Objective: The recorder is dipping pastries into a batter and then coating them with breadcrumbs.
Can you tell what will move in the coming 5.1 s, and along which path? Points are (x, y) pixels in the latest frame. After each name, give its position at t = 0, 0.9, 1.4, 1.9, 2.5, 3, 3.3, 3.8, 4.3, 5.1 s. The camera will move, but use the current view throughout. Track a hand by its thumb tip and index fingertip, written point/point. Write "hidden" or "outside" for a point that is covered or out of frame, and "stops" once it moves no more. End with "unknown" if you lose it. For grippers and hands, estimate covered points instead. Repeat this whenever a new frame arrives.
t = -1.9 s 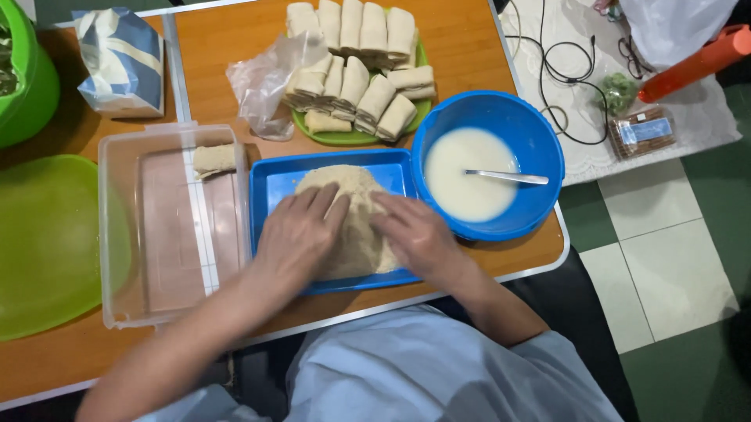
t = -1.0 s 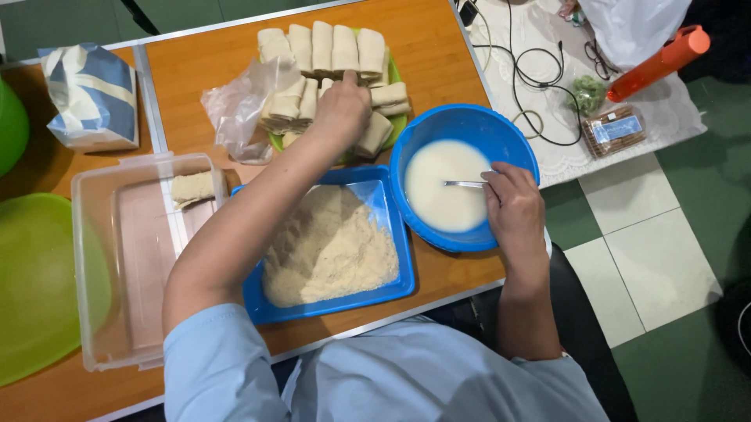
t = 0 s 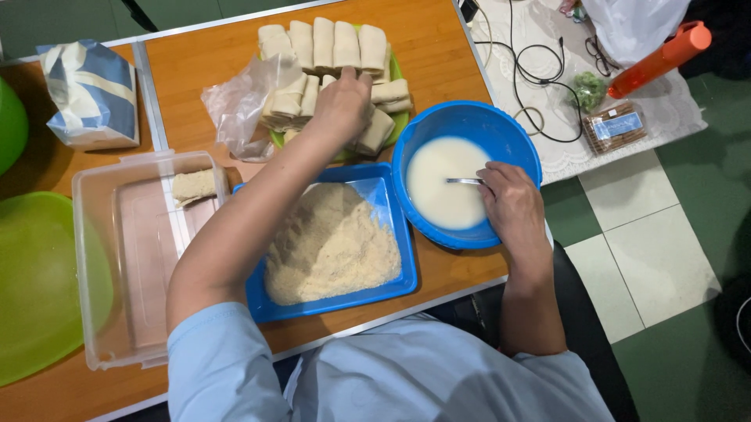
metal fork: (467, 181) (469, 178) (489, 165) (480, 165) (488, 174) (468, 184) (465, 190) (452, 195) (486, 170) (467, 196)
rolled pastry: (358, 111) (422, 177) (426, 177) (429, 177) (429, 177) (422, 187) (421, 197) (432, 199) (442, 179) (428, 194)
left hand: (363, 106)/(363, 88) (430, 182)/(436, 161) (434, 175)/(441, 171) (432, 146)/(445, 137) (429, 147)/(443, 140) (429, 147)/(441, 140) stops
right hand: (482, 187)/(479, 173) (500, 186)/(488, 181) (518, 181)/(508, 173) (508, 184)/(500, 170) (518, 188)/(509, 179) (495, 196)/(487, 190) (495, 208)/(487, 195) (480, 210)/(471, 198) (515, 183)/(508, 177) (500, 210)/(492, 198)

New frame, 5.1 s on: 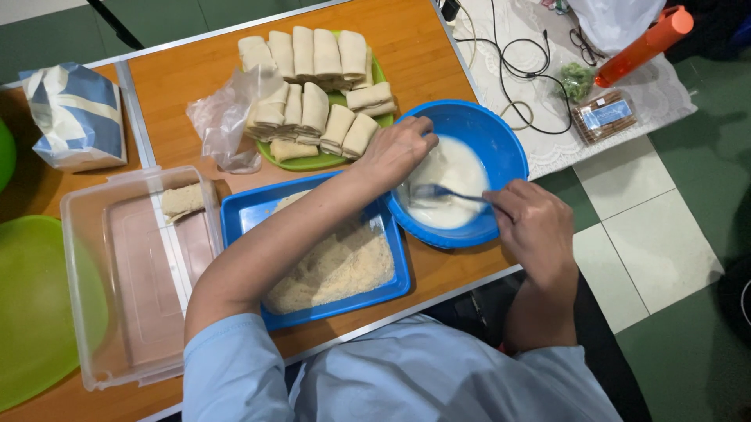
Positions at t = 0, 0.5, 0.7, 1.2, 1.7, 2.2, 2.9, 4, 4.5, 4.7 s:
metal fork: (461, 196) (464, 179) (473, 170) (490, 156) (474, 180) (468, 190) (466, 200) (466, 202) stops
rolled pastry: (422, 196) (430, 168) (433, 162) (444, 154) (422, 179) (418, 193) (420, 204) (424, 208) (428, 210) (430, 211)
left hand: (424, 147)/(430, 143) (421, 149)/(430, 145) (421, 149)/(428, 144) (421, 149)/(429, 143) (420, 148)/(427, 143) (424, 148)/(427, 144) (418, 158)/(427, 154) (408, 199)/(416, 192) (426, 201)/(425, 191) (431, 206)/(432, 194)
right hand: (495, 209)/(486, 196) (492, 186)/(484, 180) (503, 178)/(494, 171) (518, 162)/(509, 155) (497, 185)/(492, 181) (488, 193)/(485, 187) (486, 200)/(483, 197) (488, 206)/(483, 197) stops

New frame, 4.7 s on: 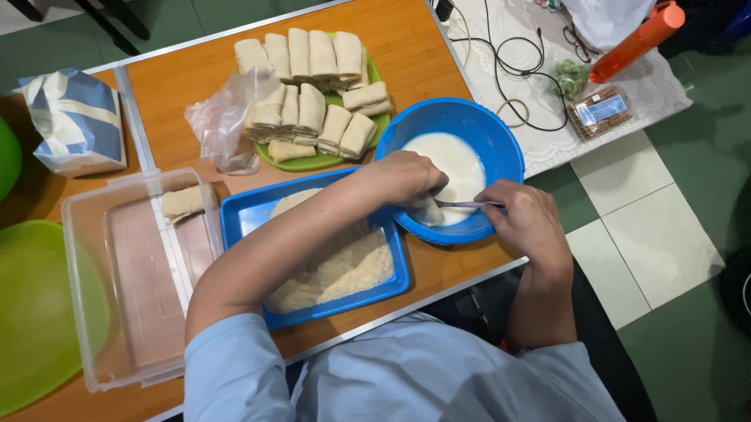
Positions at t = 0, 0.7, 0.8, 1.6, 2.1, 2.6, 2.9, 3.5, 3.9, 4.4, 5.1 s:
metal fork: (464, 204) (463, 200) (466, 196) (461, 199) (463, 181) (458, 178) (457, 179) (446, 194) stops
rolled pastry: (426, 209) (425, 209) (423, 204) (424, 192) (427, 182) (440, 150) (441, 147) (454, 157) (458, 156) (458, 159) (330, 222)
left hand: (427, 204)/(428, 192) (422, 210)/(424, 195) (421, 204)/(424, 189) (422, 190)/(421, 179) (423, 179)/(422, 170) (431, 144)/(430, 136) (435, 141)/(433, 135) (444, 158)/(444, 143) (439, 163)/(448, 144) (438, 165)/(446, 149) (310, 237)/(306, 213)
right hand: (485, 206)/(480, 198) (488, 202)/(484, 195) (492, 200)/(489, 192) (487, 198)/(485, 191) (481, 185)/(478, 178) (478, 183)/(473, 181) (473, 184)/(474, 179) (454, 181)/(458, 158) (458, 175)/(465, 156) (460, 175)/(467, 154) (348, 233)/(346, 207)

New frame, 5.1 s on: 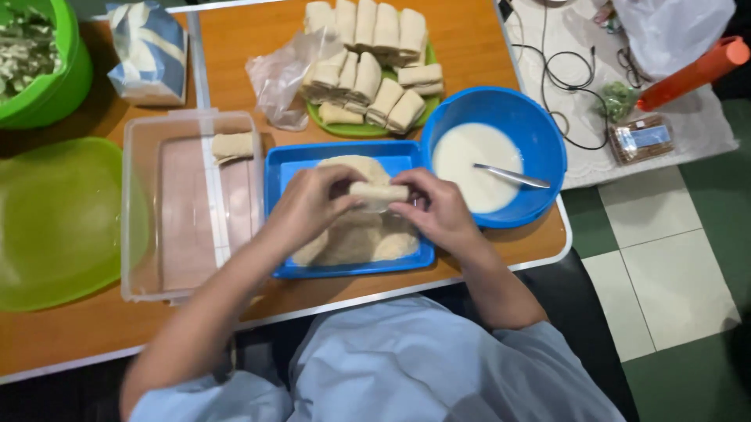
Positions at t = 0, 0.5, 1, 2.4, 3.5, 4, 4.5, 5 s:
rolled pastry: (379, 193) (361, 219) (355, 224) hidden hidden hidden (363, 219) (362, 225)
left hand: (359, 202)/(360, 180) (348, 225)/(342, 209) (341, 227)/(337, 214) (336, 246)/(342, 211) (348, 216)/(337, 188) (347, 244)/(344, 202) (354, 275)/(341, 200) (324, 241)/(333, 220)
right hand: (392, 208)/(395, 183) (375, 231)/(375, 211) (368, 233)/(365, 217) (373, 239)/(362, 213) (361, 216)/(354, 196) (369, 247)/(355, 220) (388, 265)/(380, 199) (393, 228)/(386, 214)

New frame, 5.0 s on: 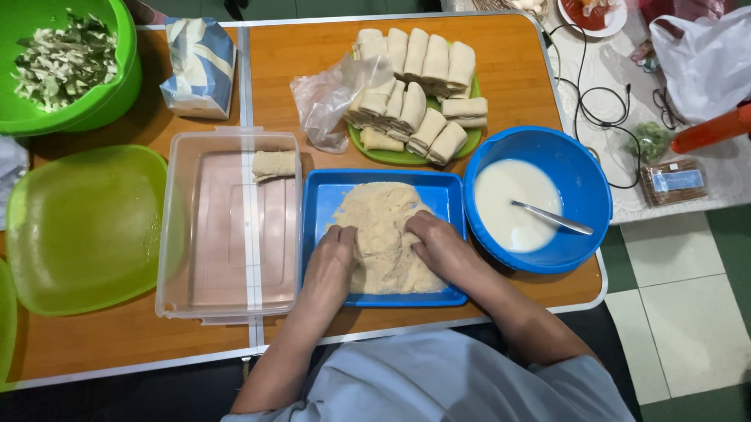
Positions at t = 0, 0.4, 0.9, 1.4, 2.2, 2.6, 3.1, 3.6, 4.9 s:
left hand: (342, 255)/(353, 235) (338, 257)/(354, 218) (357, 259)/(361, 226) (370, 234)/(359, 218) (365, 229)/(362, 219) (365, 239)/(363, 216) (371, 282)/(360, 216) (352, 249)/(352, 231) (352, 266)/(351, 225)
right hand: (412, 247)/(406, 233) (384, 257)/(372, 238) (394, 264)/(375, 231) (405, 249)/(400, 234) (394, 255)/(384, 242) (387, 267)/(371, 227) (411, 265)/(403, 212) (416, 242)/(413, 232) (418, 260)/(413, 228)

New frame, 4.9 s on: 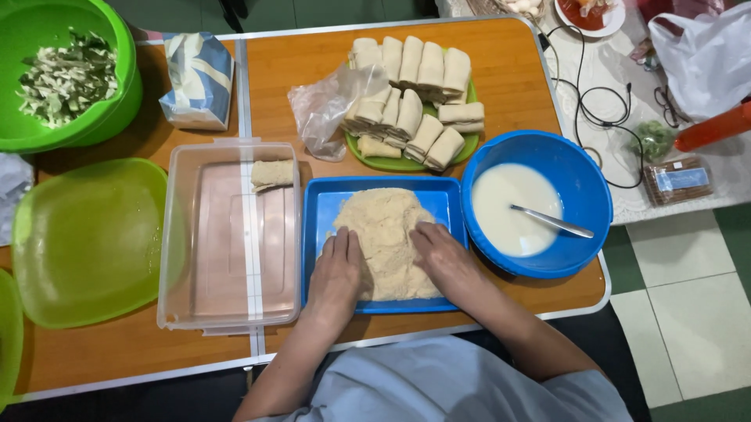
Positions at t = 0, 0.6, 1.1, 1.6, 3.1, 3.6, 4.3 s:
left hand: (353, 272)/(350, 231) (356, 265)/(365, 227) (368, 268)/(374, 234) (375, 282)/(358, 236) (366, 269)/(370, 234) (379, 273)/(366, 231) (352, 256)/(356, 230)
right hand: (418, 265)/(412, 233) (393, 257)/(385, 227) (387, 279)/(381, 233) (396, 277)/(405, 224) (395, 273)/(385, 233) (396, 274)/(392, 228) (405, 253)/(404, 239)

